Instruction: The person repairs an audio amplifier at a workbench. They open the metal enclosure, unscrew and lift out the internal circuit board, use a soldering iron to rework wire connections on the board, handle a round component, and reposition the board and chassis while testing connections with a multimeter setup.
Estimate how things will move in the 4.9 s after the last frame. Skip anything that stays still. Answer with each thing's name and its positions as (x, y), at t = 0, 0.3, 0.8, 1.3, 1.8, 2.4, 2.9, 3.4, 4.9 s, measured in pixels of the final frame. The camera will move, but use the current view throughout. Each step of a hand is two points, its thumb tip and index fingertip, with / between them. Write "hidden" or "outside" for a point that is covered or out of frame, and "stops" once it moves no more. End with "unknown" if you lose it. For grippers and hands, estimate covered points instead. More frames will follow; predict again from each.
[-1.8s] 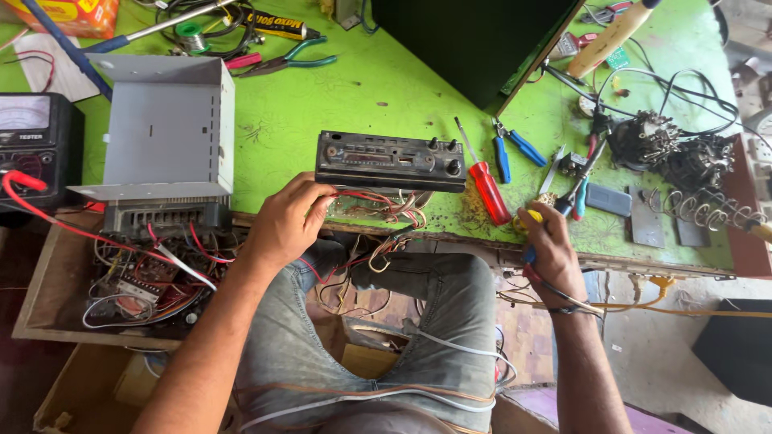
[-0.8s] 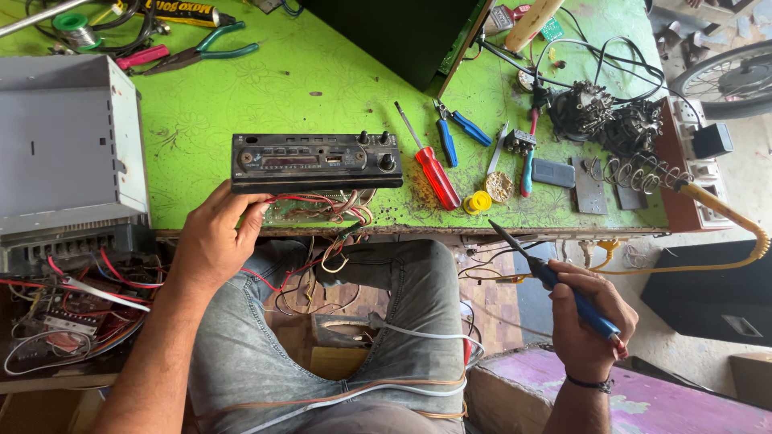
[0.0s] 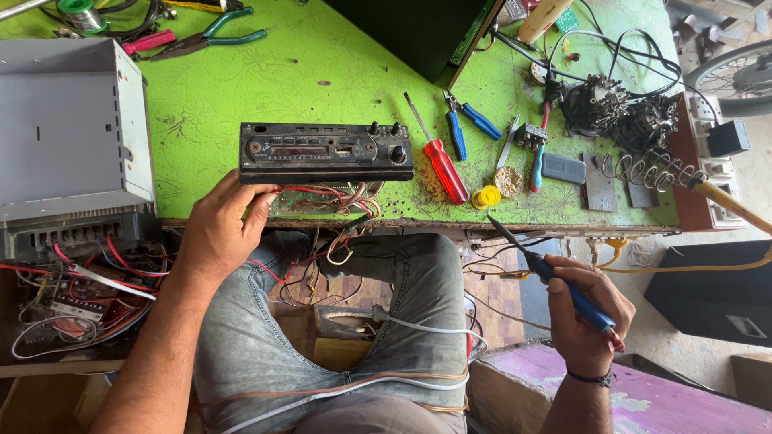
black car stereo with open chassis: (326, 156) (326, 155) (326, 155) (327, 154) (326, 156) (327, 155) (328, 157) (342, 147) (352, 138)
blue-handled soldering iron: (560, 286) (562, 283) (559, 283) (561, 283) (560, 280) (558, 279) (557, 276) (583, 310) (376, 242)
right hand: (555, 275)/(557, 270) (557, 275)/(560, 270) (556, 273)/(558, 269) (556, 273)/(560, 269) (555, 271)/(560, 267) (554, 270)/(558, 267) (555, 266)/(559, 264) (580, 299)/(579, 294) (369, 243)/(368, 232)

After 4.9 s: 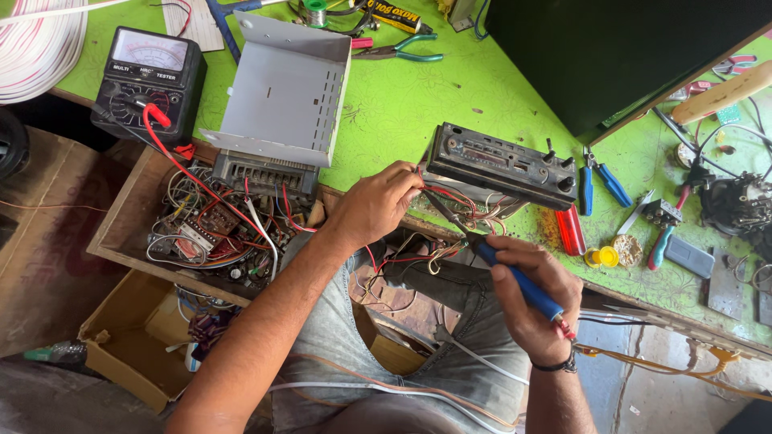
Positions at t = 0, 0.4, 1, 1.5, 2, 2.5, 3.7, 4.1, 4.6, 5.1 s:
black car stereo with open chassis: (499, 170) (498, 173) (496, 174) (497, 175) (496, 173) (497, 175) (496, 175) (500, 174) (509, 156) (505, 156)
blue-handled soldering iron: (504, 268) (507, 265) (505, 266) (503, 263) (505, 260) (500, 268) (500, 264) (506, 268) (584, 294) (598, 344)
left hand: (419, 193)/(417, 186) (418, 194)/(416, 186) (418, 193)/(416, 186) (418, 194)/(416, 187) (416, 193)/(413, 187) (415, 194)/(414, 187) (417, 193)/(414, 185) (417, 195)/(417, 185) (427, 185)/(423, 172) (425, 181)/(421, 171)
right hand: (496, 267)/(499, 257) (498, 259)/(498, 248) (500, 258)/(501, 247) (499, 258)/(500, 249) (493, 264)/(496, 253) (493, 267)/(496, 256) (496, 263)/(497, 252) (506, 267)/(507, 257) (621, 324)/(614, 314) (625, 377)/(617, 357)

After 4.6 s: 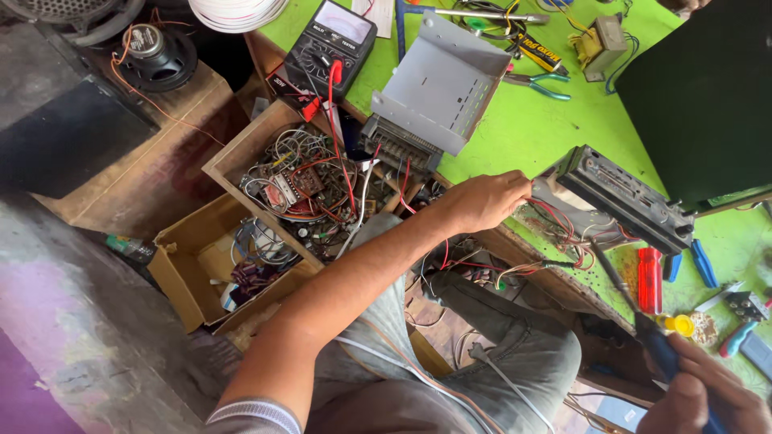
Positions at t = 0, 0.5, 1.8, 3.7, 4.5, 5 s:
black car stereo with open chassis: (613, 203) (608, 202) (609, 196) (587, 204) (579, 207) (583, 210)
blue-handled soldering iron: (659, 346) (670, 394) (682, 428) outside outside outside
right hand: (694, 382)/(684, 375) (694, 424)/(682, 412) outside outside outside unknown

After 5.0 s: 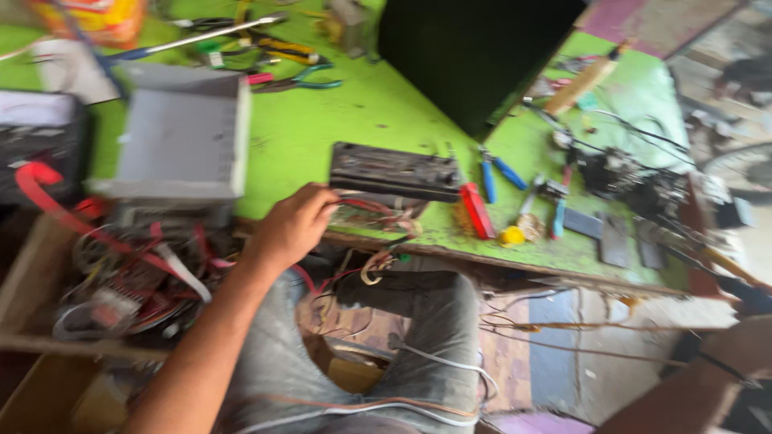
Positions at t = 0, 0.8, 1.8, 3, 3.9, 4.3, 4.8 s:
black car stereo with open chassis: (393, 180) (389, 176) (405, 180) (374, 168) stops
blue-handled soldering iron: (727, 287) (702, 275) stops
gray power plug with cord: (394, 342) (394, 342) (394, 342) hidden (504, 312) (495, 316) (590, 320)
cream-colored wire lead: (370, 270) (370, 270) (313, 234) (287, 264) (317, 277) (310, 270) (301, 261)
left hand: (333, 208)/(329, 198) (333, 207)/(329, 200) (322, 264)/(314, 261) (301, 275)/(293, 281) (353, 303)/(362, 302) (357, 292)/(359, 285) (370, 327)/(375, 326)

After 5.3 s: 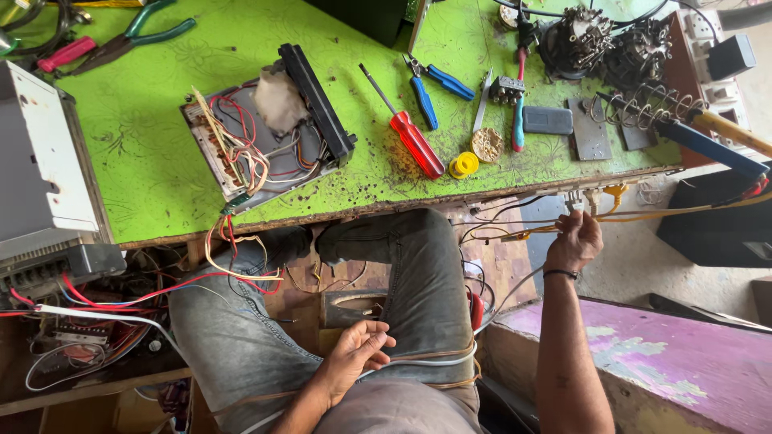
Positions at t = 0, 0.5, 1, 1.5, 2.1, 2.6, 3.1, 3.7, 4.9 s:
black car stereo with open chassis: (268, 130) (268, 130) (268, 130) (268, 130) (295, 155) (293, 147) (286, 139) (288, 139) (298, 148)
left hand: (381, 334)/(387, 329) (383, 331)/(389, 326) (378, 335)/(381, 322) (183, 163)/(160, 138) (213, 144)/(214, 132) (224, 151)/(223, 135) (212, 144)/(214, 127) stops
right hand: (582, 202)/(582, 201) (576, 196)/(581, 193) (568, 197)/(578, 202) (366, 160)/(354, 121) (367, 199)/(367, 185) (355, 193)/(359, 180) (343, 181)/(349, 168) (345, 182)/(353, 169) (371, 187)/(371, 178)

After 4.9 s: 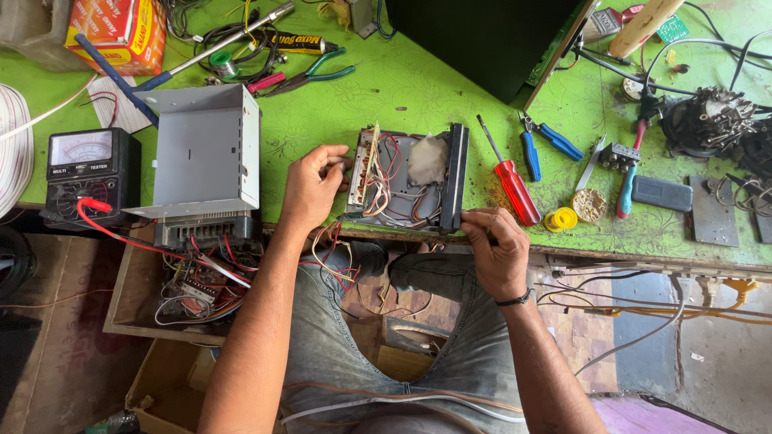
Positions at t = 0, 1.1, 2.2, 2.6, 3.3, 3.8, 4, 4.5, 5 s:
gray power plug with cord: (685, 283) (685, 283) (685, 283) (683, 294) (681, 280) (638, 317) (562, 313) hidden hidden
left hand: (340, 165)/(347, 149) (348, 167)/(349, 150) (336, 165)/(337, 153) (339, 159)/(346, 150) (333, 153)/(344, 137) (334, 152)/(344, 136) (342, 152)/(345, 136) (381, 230)/(346, 169) (381, 234)/(342, 170)
right hand: (463, 224)/(466, 215) (466, 226)/(468, 215) (521, 241)/(525, 227) (669, 286)/(696, 284) (683, 291)/(692, 274) (647, 303)/(652, 299) (562, 318)/(569, 305) (475, 274)/(505, 241) (436, 227)/(469, 191)

